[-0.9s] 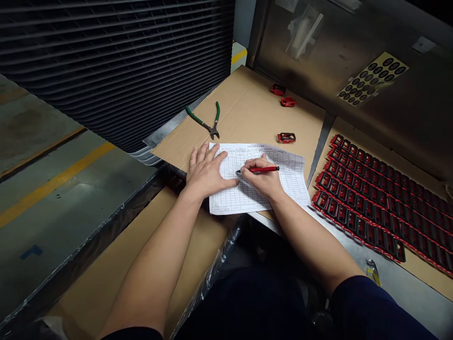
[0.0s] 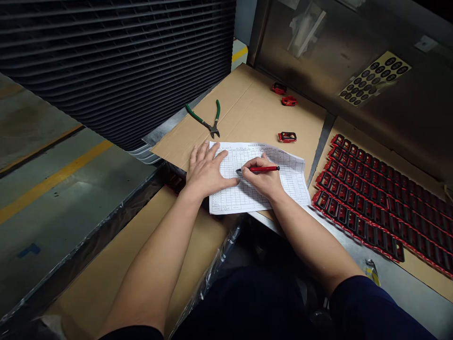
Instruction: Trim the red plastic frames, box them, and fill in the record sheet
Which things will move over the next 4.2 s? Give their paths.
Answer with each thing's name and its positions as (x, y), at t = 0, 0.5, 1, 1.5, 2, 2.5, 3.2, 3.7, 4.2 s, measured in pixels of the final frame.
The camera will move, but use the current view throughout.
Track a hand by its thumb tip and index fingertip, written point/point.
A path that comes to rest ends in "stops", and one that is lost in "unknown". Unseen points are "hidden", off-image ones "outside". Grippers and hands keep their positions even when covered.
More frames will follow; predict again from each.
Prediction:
red pen: (259, 169) (259, 170) (259, 170) (277, 159) (296, 162) (306, 165) (289, 172) (285, 171) (286, 178)
white gridded record sheet: (258, 179) (257, 178) (257, 179) (257, 179) (249, 181) (251, 183) (247, 182) stops
left hand: (237, 180)/(227, 153) (237, 180)/(227, 153) (237, 180)/(228, 153) (237, 180)/(227, 152) (229, 180)/(224, 154) (240, 183)/(226, 152) (240, 182)/(224, 153) (242, 181)/(229, 153) (251, 183)/(238, 158)
right hand: (242, 168)/(245, 172) (243, 168)/(243, 172) (242, 169)/(243, 173) (262, 150)/(259, 153) (295, 150)/(281, 154) (305, 154)/(288, 154) (274, 165)/(276, 171) (271, 164)/(268, 168) (270, 172)/(269, 173)

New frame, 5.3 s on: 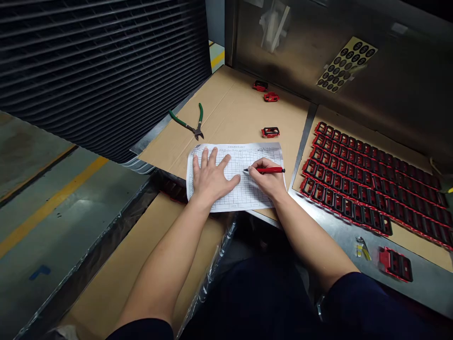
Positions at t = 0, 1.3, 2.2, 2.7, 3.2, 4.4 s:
red pen: (265, 170) (272, 163) (272, 165) (267, 169) (281, 159) (265, 170)
left hand: (238, 175)/(228, 156) (239, 176)/(220, 150) (234, 178)/(220, 159) (232, 180)/(208, 151) (232, 180)/(213, 157) (232, 181)/(212, 156)
right hand: (250, 168)/(252, 171) (258, 160)/(259, 164) (259, 162)/(257, 163) (253, 167)/(253, 170) (274, 151)/(272, 155) (250, 168)/(251, 171)

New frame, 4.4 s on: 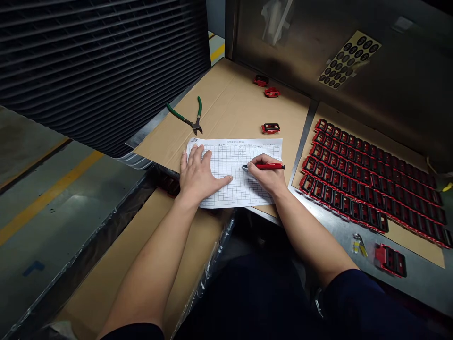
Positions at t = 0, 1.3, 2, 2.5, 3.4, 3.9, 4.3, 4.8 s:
red pen: (265, 166) (263, 167) (272, 157) (268, 153) (258, 144) (243, 165) stops
white gridded record sheet: (235, 173) hidden (232, 174) (253, 174) (249, 175) stops
right hand: (250, 164)/(250, 167) (248, 165)/(249, 168) (259, 147)/(256, 153) unknown

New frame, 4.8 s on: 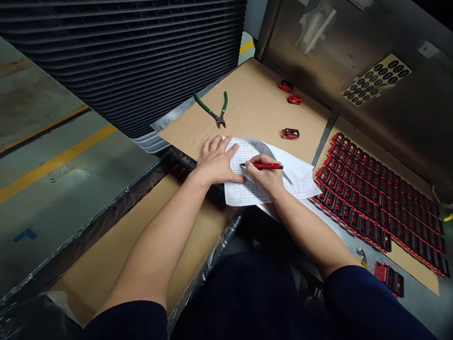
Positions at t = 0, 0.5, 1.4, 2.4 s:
red pen: (263, 165) (263, 165) (284, 155) (255, 170)
white gridded record sheet: (266, 174) (266, 174) (268, 175) (259, 184)
left hand: (243, 181)/(237, 146) (243, 180)/(237, 146) (244, 178)/(236, 147) (234, 175)/(228, 156)
right hand: (247, 163)/(249, 166) (248, 162)/(250, 166) (273, 148)/(266, 156) (239, 183)/(249, 156)

